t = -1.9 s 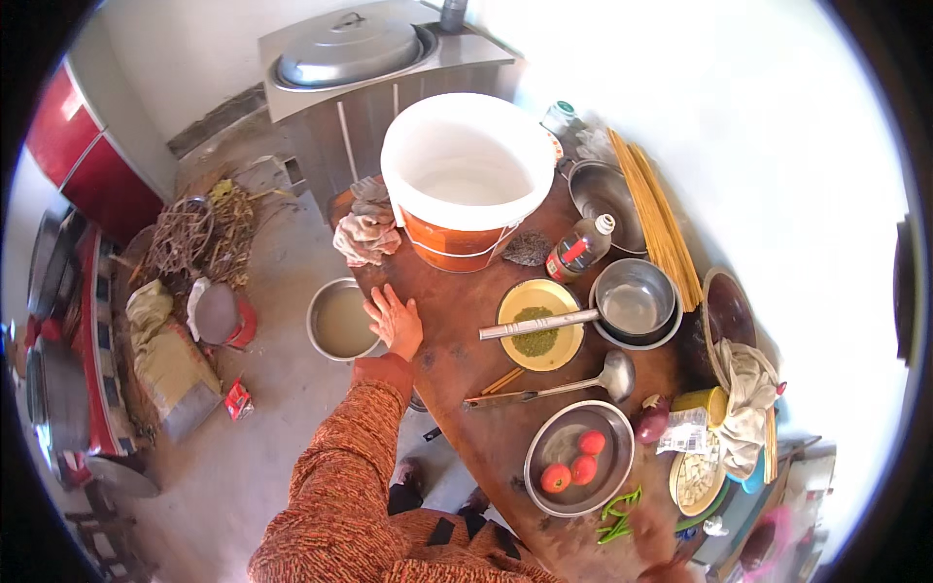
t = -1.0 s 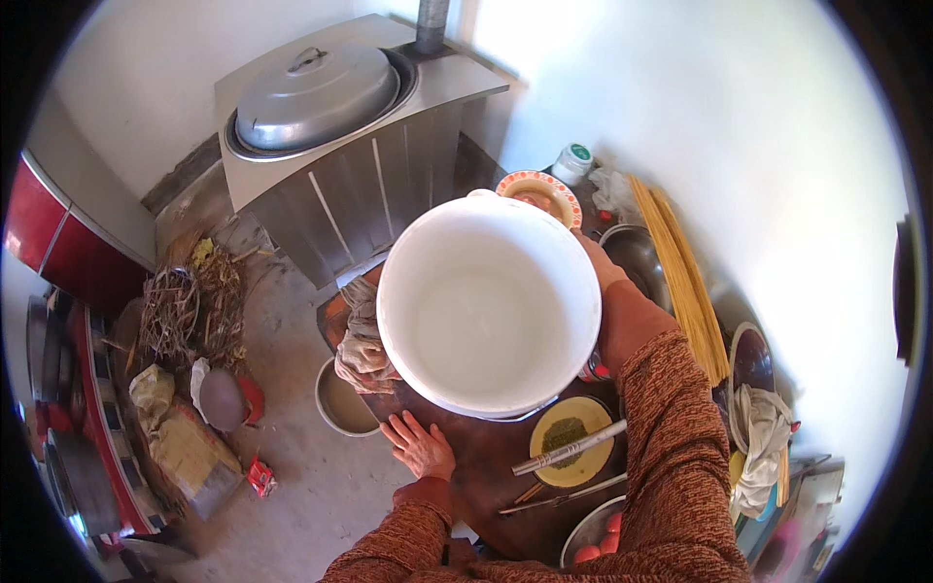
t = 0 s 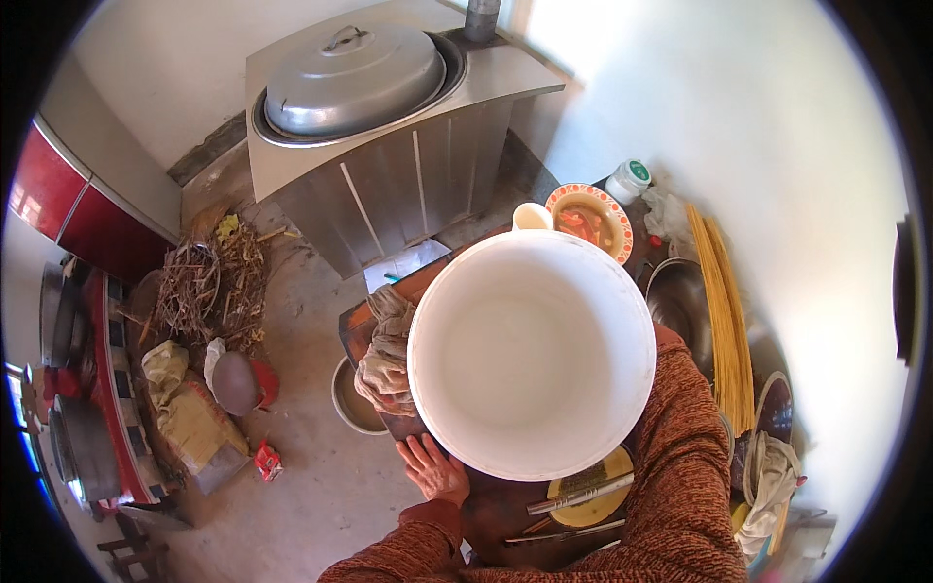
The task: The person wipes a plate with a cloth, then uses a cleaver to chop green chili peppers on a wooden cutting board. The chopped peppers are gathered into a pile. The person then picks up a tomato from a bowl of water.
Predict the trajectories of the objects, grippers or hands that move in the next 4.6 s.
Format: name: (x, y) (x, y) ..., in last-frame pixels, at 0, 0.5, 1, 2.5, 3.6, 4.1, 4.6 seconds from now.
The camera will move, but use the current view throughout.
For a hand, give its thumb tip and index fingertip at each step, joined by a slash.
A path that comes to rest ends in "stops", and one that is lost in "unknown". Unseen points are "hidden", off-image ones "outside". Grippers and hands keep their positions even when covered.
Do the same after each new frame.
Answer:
enamel plate with orange-dotted rim: (589, 224) (590, 228) (592, 236) (740, 239) (742, 571) outside outside
beige cloth with pink stripes: (385, 375) (385, 375) (385, 375) (385, 375) (403, 385) (418, 405) (484, 488)
small gray rag: (389, 310) (389, 310) (389, 310) (389, 310) (389, 310) (390, 354) (511, 468)
left hand: (453, 458)/(424, 437) (453, 458)/(424, 437) (453, 458)/(424, 436) (457, 438)/(428, 421) (410, 410)/(405, 398) (439, 407)/(407, 370) (485, 466)/(490, 444)
right hand: (588, 282)/(591, 257) (588, 280)/(590, 258) (587, 278)/(588, 259) (738, 325)/(741, 310) outside outside outside

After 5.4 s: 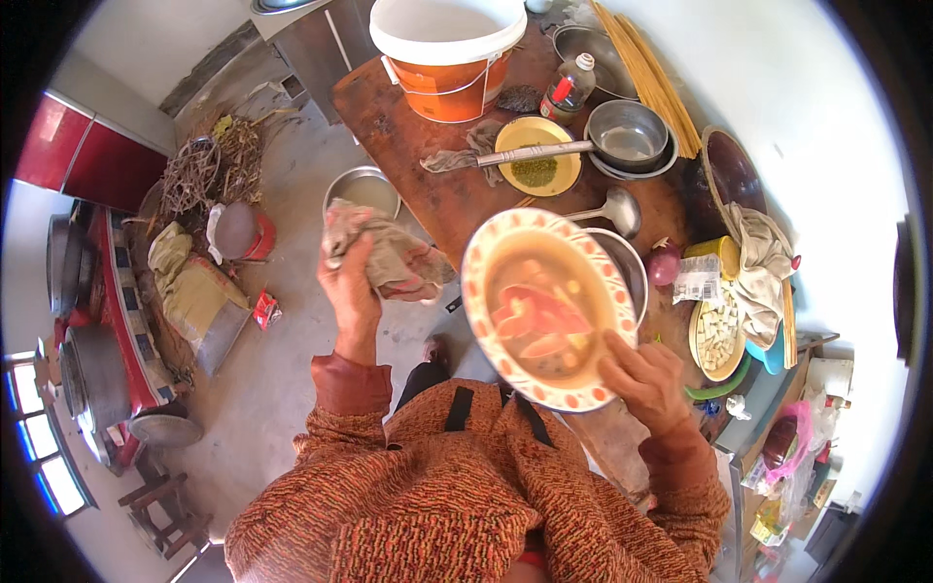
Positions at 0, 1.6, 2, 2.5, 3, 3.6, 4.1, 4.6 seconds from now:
enamel plate with orange-dotted rim: (548, 309) (342, 318) (326, 335) (354, 342) (394, 324) (384, 362) (413, 418) (382, 402)
beige cloth with pink stripes: (386, 254) (344, 293) (324, 321) (357, 335) (403, 309) (386, 352) (407, 394) (366, 426)
left hand: (363, 236)/(350, 210) (322, 355)/(314, 334) (308, 378)/(305, 361) (339, 376)/(331, 362) (373, 359)/(368, 339) (370, 397)/(363, 376) (392, 428)/(398, 410) (367, 430)/(366, 414)
right hand: (613, 375)/(605, 365) (596, 441)/(618, 419) (596, 445)/(623, 421) (596, 442)/(624, 417) (597, 441)/(624, 417) (588, 425)/(604, 403) (441, 402)/(408, 398) (420, 428)/(400, 423)

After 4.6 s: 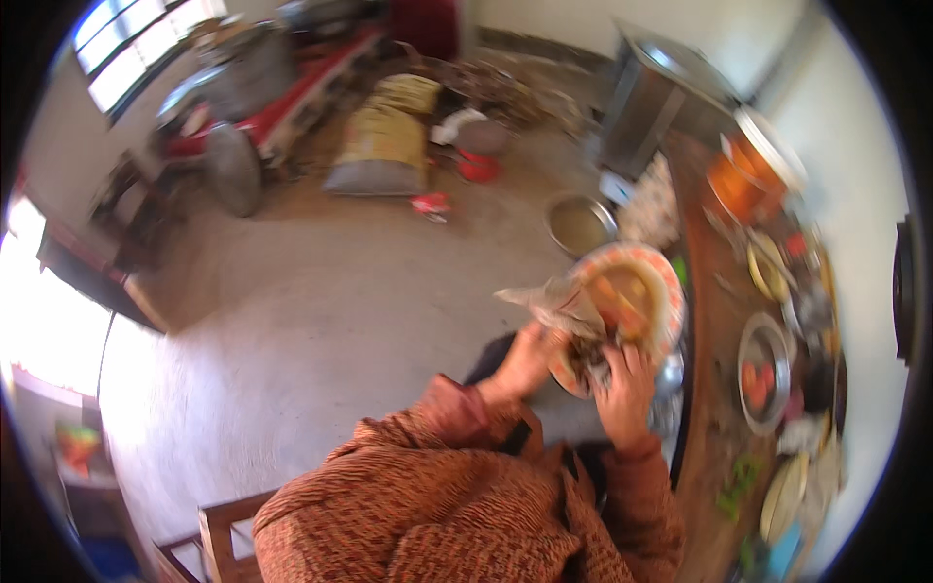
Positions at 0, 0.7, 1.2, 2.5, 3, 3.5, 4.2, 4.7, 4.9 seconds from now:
enamel plate with orange-dotted rim: (618, 313) (624, 343) (617, 426) (689, 346) (707, 314) (655, 303) (542, 255) (556, 287) (564, 301)
beige cloth with pink stripes: (571, 321) (645, 379) (650, 351) (712, 390) (695, 373) (653, 372) (718, 300) (706, 257) (706, 257)
left hand: (562, 328)/(571, 316) (570, 349)/(588, 313) (598, 387)/(615, 381) (639, 326)/(651, 305) (645, 371)/(648, 357) (591, 306)/(594, 288) (496, 276)/(499, 269) (511, 284)/(519, 283) (518, 291)/(525, 293)
right hand: (596, 380)/(605, 350) (652, 394)/(654, 380) (638, 375)/(630, 344) (715, 397)/(743, 365) (691, 374)/(694, 366) (636, 368)/(649, 357) (717, 293)/(737, 311) (646, 398)/(667, 383) (657, 472)/(679, 463)

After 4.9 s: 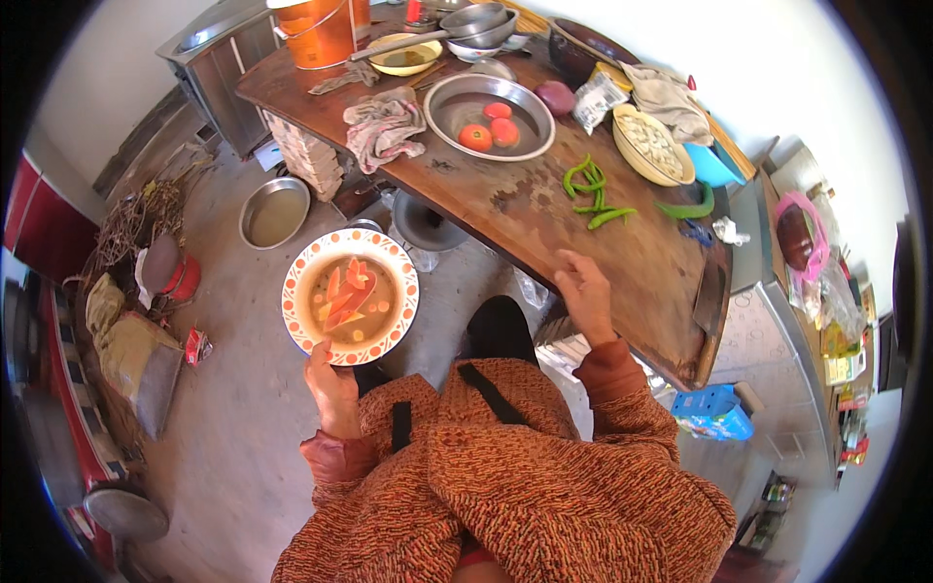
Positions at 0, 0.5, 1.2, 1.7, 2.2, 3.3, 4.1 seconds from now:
enamel plate with orange-dotted rim: (350, 296) (433, 285) (564, 276) (664, 262) (676, 253) (688, 232) (688, 232)
left hand: (322, 338)/(327, 329) (384, 318)/(387, 303) (502, 279)/(505, 272) (512, 304)/(516, 291) (492, 305)/(499, 293) (488, 302)/(492, 297) (551, 199)/(573, 180)
right hand: (560, 276)/(563, 251) (584, 289)/(584, 278) (601, 296)/(581, 286) (683, 300)/(670, 291) (691, 284)/(678, 278) (688, 283)/(676, 282) (678, 360)/(702, 339)

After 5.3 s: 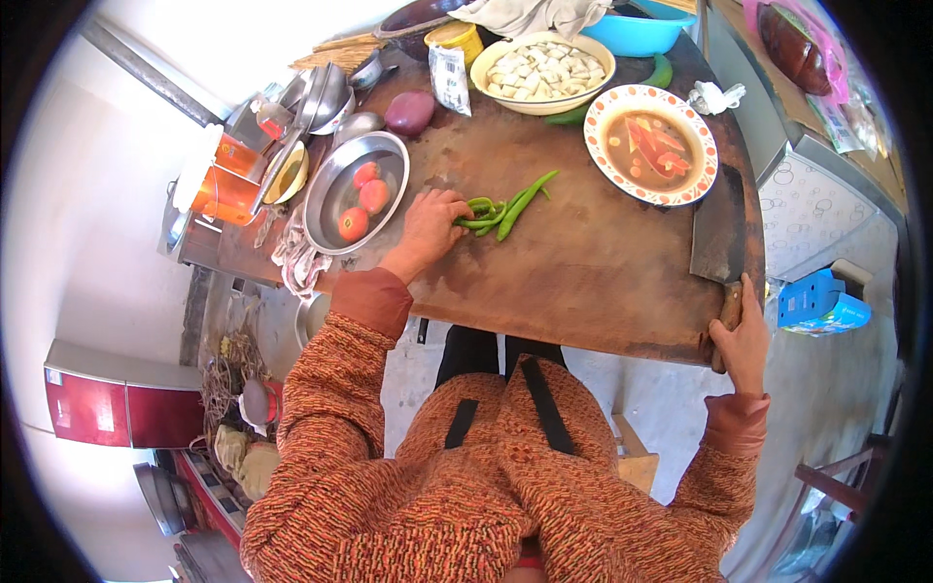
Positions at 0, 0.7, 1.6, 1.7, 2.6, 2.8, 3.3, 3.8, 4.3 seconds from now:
cleaver with wooden handle: (720, 233) (708, 243) (721, 323) (669, 300) (480, 347) (482, 347) (461, 348) (459, 349) (476, 345)
left hand: (462, 232)/(467, 218) (455, 239)/(462, 218) (484, 225)/(481, 210) (499, 254)/(505, 241) (525, 291)/(539, 278) stops
right hand: (721, 321)/(749, 271) (728, 324)/(749, 284) (722, 422)/(749, 387) (707, 408)/(739, 360) (627, 430)/(626, 374) (626, 430)/(623, 374) (624, 432)/(617, 375) (625, 435)/(610, 383) (626, 434)/(602, 387)

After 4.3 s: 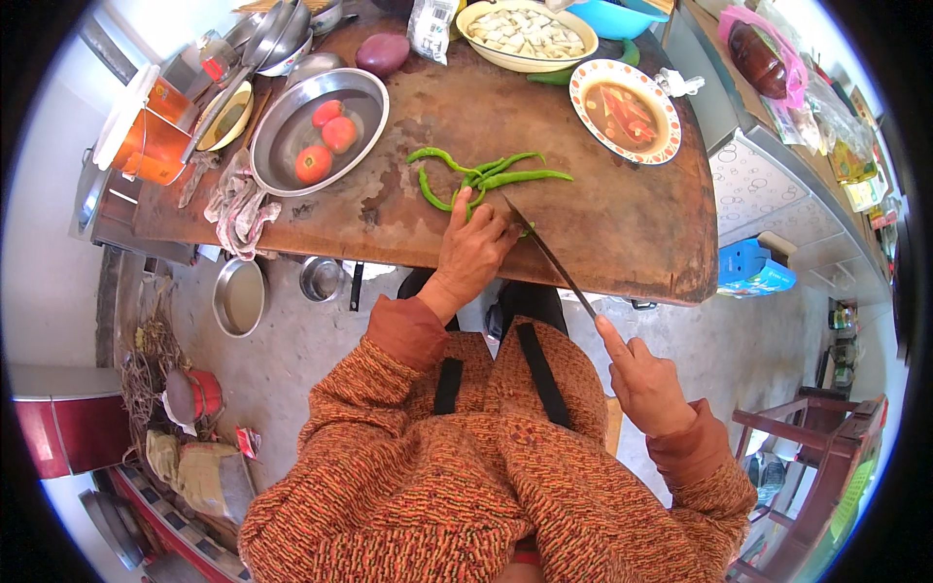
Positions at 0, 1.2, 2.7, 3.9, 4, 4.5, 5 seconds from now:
cleaver with wooden handle: (554, 259) (616, 240) (570, 263) (577, 231) (571, 246) (554, 269) (577, 260)
bunch of green chili peppers: (458, 175) (445, 175) (472, 187) stops
long green chili pepper: (526, 176) (534, 191) (491, 234) (445, 227) (460, 239) (472, 248) (448, 240)
left hand: (504, 241)/(516, 227) (493, 171)/(504, 158) (517, 238)/(527, 225) (455, 214)/(461, 204) (476, 230)/(486, 217) (491, 241)/(503, 228) (464, 220)/(459, 208)
right hand: (621, 368)/(601, 322) (623, 362)/(650, 302) (609, 377)/(615, 328) (613, 352)/(626, 291) (613, 364)/(620, 307) (605, 377)/(604, 323) (612, 364)/(624, 300)

